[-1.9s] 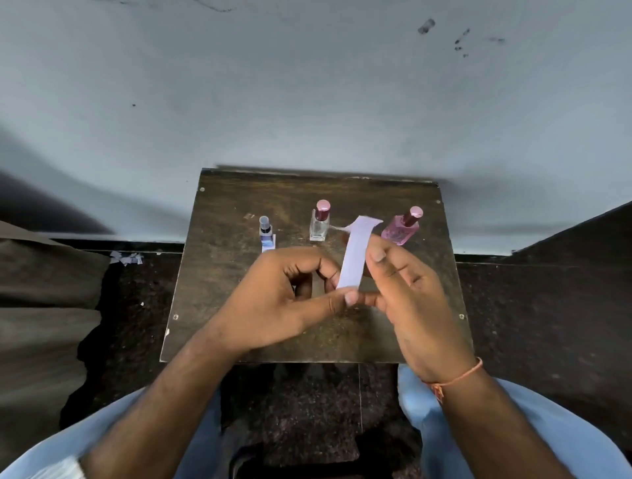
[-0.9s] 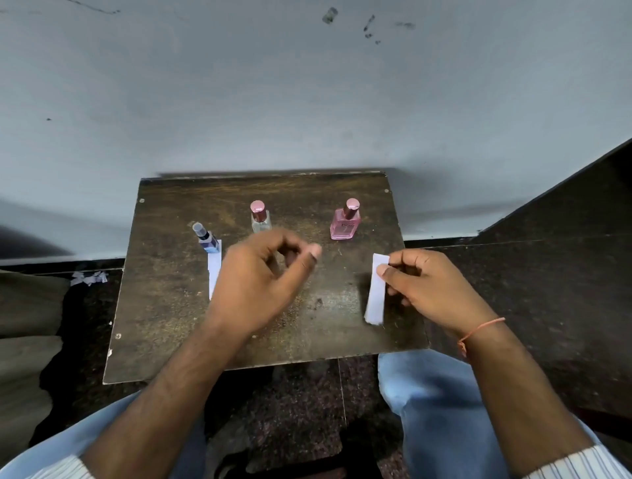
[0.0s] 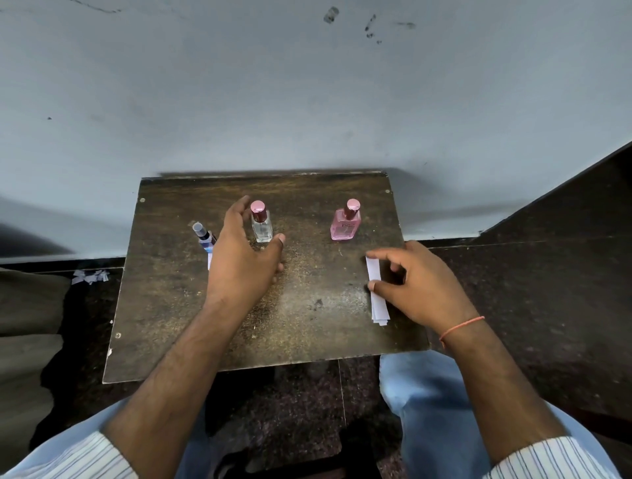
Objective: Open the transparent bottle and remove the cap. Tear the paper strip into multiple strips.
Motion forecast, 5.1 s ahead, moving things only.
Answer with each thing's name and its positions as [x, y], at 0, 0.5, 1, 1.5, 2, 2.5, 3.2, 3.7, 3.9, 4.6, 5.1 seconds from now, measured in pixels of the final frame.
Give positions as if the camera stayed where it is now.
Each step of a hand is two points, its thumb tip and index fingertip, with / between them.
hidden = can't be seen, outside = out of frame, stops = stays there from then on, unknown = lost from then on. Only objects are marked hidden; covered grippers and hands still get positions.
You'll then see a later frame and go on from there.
stack of white paper strips: [377, 290] [377, 290] [377, 290] [377, 290] [377, 290] [377, 290] [377, 290] [379, 287] [357, 275] [294, 269] [283, 258]
transparent bottle: [262, 228] [271, 233] [311, 268] [285, 285] [258, 283] [242, 267] [295, 284] [286, 290] [271, 290] stops
pink cap of the transparent bottle: [259, 210] [269, 216] [313, 256] [308, 239] [283, 250] stops
left hand: [279, 235]/[245, 196] [276, 235]/[268, 216] [307, 279]/[317, 254] [289, 296]/[295, 272] [270, 295]/[273, 269] [267, 278]/[263, 248] [301, 301]/[304, 272] [294, 317]/[298, 279] [282, 291]/[286, 254] [288, 273]/[289, 280] [278, 263]/[286, 266]
right hand: [370, 283]/[365, 251] [374, 273]/[370, 243] [315, 268]/[322, 239] [308, 254]/[309, 237] [286, 259]/[289, 245] [291, 260]/[294, 232] [376, 281]/[373, 249] [375, 277]/[378, 267] [358, 265]/[362, 254] [295, 252]/[296, 236] [298, 262]/[296, 261]

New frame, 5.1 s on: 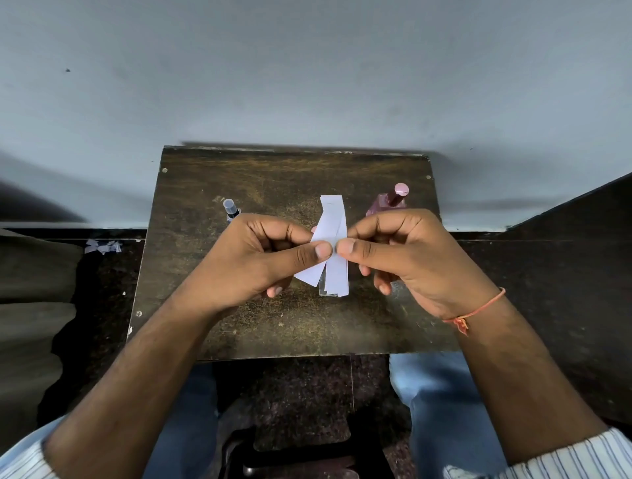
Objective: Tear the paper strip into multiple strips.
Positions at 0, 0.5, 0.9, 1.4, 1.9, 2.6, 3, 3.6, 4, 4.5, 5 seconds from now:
stack of white paper strips: [332, 246] [339, 219] [333, 214] [342, 230] [345, 206] [316, 229] [325, 252] [343, 257] [384, 253] [425, 280] [415, 244]
single white paper strip: hidden hidden hidden hidden hidden hidden hidden hidden [308, 249] [308, 262] [303, 259]
left hand: [322, 250]/[328, 254] [328, 286]/[337, 276] [322, 274]/[326, 263] [305, 242]/[309, 231] [305, 234]/[305, 227] [308, 230]/[302, 185] [298, 218]/[304, 203] [302, 224]/[314, 207] [308, 231]/[315, 218] [304, 242]/[316, 233] [301, 240]/[300, 211]
right hand: [346, 251]/[341, 250] [352, 238]/[347, 237] [360, 212]/[338, 220] [339, 239]/[331, 219] [339, 229]/[330, 217] [335, 248]/[322, 225] [325, 234]/[312, 240] [334, 229]/[329, 243] [379, 242]/[373, 250] [422, 267]/[429, 278] [337, 316]/[332, 266]

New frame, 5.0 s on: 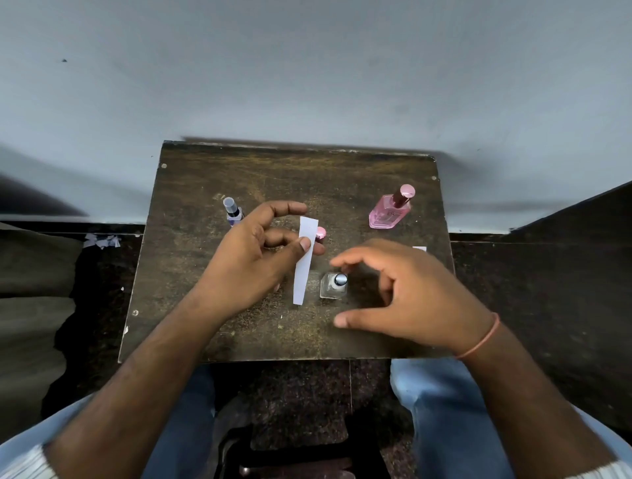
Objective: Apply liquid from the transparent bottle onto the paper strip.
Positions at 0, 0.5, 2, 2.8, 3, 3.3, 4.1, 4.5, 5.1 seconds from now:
single white paper strip: [304, 261] [306, 263] [312, 250] [330, 273] [330, 276] [330, 276] [329, 275] [326, 275] [322, 280]
transparent bottle: [334, 286] [365, 259] [395, 256] hidden hidden hidden hidden hidden hidden
left hand: [303, 241]/[303, 211] [301, 242]/[314, 230] [310, 247]/[315, 210] [332, 270]/[342, 226] [333, 271]/[344, 226] [336, 272]/[345, 227] [332, 270]/[340, 224] [329, 268]/[337, 224] [326, 272]/[335, 229]
right hand: [339, 321]/[334, 268] [369, 238]/[336, 246] [405, 207]/[344, 228] [356, 233]/[348, 199] [352, 239]/[342, 205] [353, 229]/[339, 210] [354, 236]/[340, 210] [364, 229]/[346, 208] [359, 223]/[339, 214]

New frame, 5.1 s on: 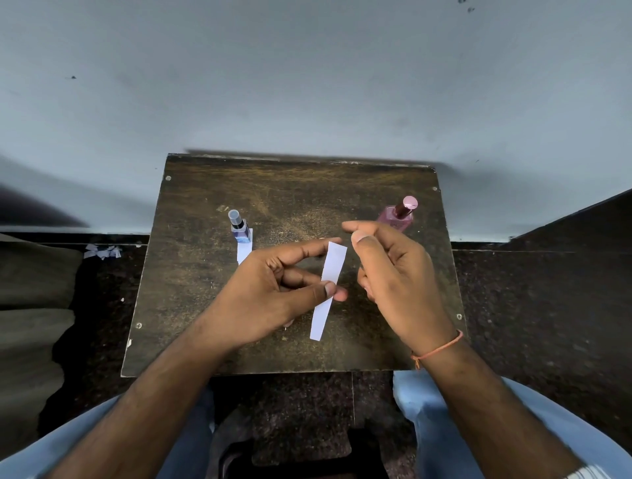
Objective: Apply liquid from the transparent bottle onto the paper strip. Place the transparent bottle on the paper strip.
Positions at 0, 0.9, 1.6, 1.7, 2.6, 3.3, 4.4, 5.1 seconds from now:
single white paper strip: [327, 291] [309, 281] [292, 279] [292, 279] [266, 267] [266, 245] stops
transparent bottle: hidden [361, 248] [330, 257] [328, 258] [288, 282] [281, 292] stops
pink cap of the transparent bottle: [320, 244] [320, 244] [320, 244] [320, 244] [320, 244] [320, 244] [320, 276] [327, 262]
left hand: [330, 283]/[339, 241] [314, 272]/[321, 234] [294, 272]/[298, 229] [294, 273]/[297, 229] [268, 263]/[274, 209] [263, 239]/[267, 186] [268, 246]/[272, 195] [271, 242]/[274, 193]
right hand: [363, 235]/[343, 225] [359, 245]/[350, 238] [335, 268]/[328, 237] [332, 269]/[325, 238] [294, 292]/[289, 263] [328, 256]/[321, 217] [317, 283]/[303, 265] [320, 271]/[323, 250]

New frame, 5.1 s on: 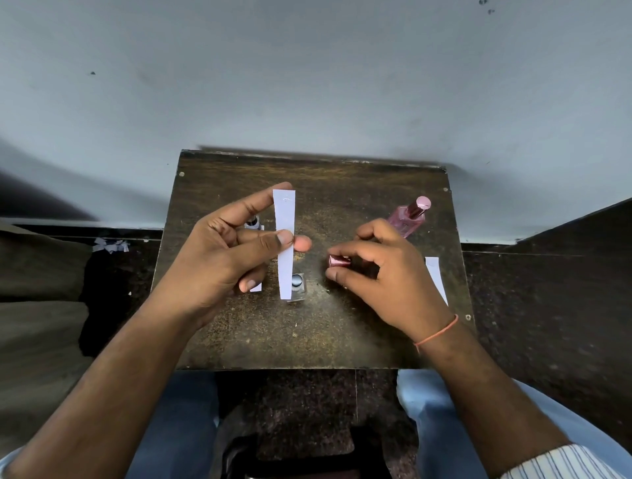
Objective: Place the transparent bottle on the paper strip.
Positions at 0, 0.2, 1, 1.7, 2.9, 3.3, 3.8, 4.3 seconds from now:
single white paper strip: [285, 245] [281, 244] [279, 245] [296, 244] [327, 259] [330, 267] stops
transparent bottle: [296, 287] [296, 287] [296, 287] [368, 267] [403, 264] stops
pink cap of the transparent bottle: [339, 261] [327, 250] [297, 281] [380, 256] [421, 255] stops
left hand: [287, 239]/[291, 191] [283, 238]/[287, 189] [278, 241]/[283, 190] [298, 240]/[303, 191] [329, 251]/[324, 222] [317, 250]/[305, 220] [324, 263]/[330, 243] [335, 277]/[331, 244]
right hand: [332, 269]/[334, 248] [328, 263]/[330, 247] [302, 288]/[304, 275] [375, 278]/[374, 250] [328, 283]/[332, 258] [335, 284]/[336, 263] [330, 287]/[338, 271] [387, 310]/[419, 322]

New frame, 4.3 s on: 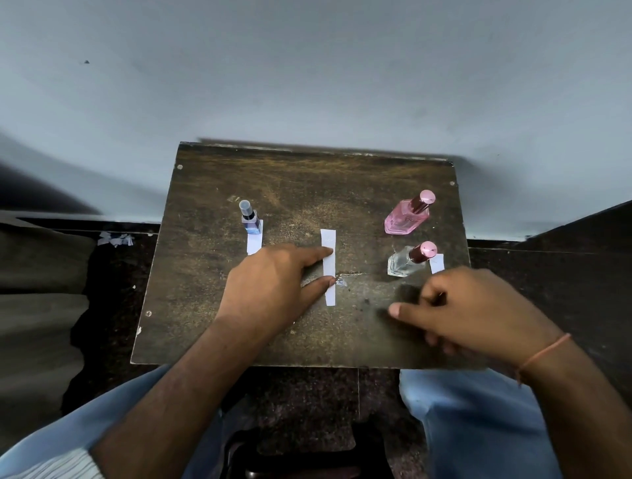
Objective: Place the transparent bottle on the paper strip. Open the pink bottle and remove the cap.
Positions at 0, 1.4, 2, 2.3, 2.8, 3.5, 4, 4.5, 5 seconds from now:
transparent bottle: [404, 263] [333, 227] stops
pink cap of the transparent bottle: [425, 251] [346, 210] [339, 213] stops
pink bottle: [406, 217] [406, 217] [406, 217] [406, 217] [407, 219] [356, 290] [356, 283] [363, 285] [368, 287]
pink cap of the pink bottle: [424, 200] [424, 200] [424, 200] [424, 200] [422, 201] [353, 260] [323, 249] [316, 292] [323, 290]
left hand: [335, 273]/[331, 240] [327, 279]/[334, 264] [338, 281]/[345, 262] [354, 279]/[360, 265] [351, 281]/[359, 268] [346, 274]/[355, 238] [326, 265]/[328, 246] [318, 304]/[326, 280] [342, 298]/[335, 266]
right hand: [388, 308]/[422, 321] [338, 233]/[342, 224] [355, 265]/[350, 241] [402, 237]/[435, 252] [407, 229]/[416, 200] [360, 293]/[356, 262] [361, 291]/[358, 263] [370, 294]/[364, 264] [413, 291]/[403, 243]

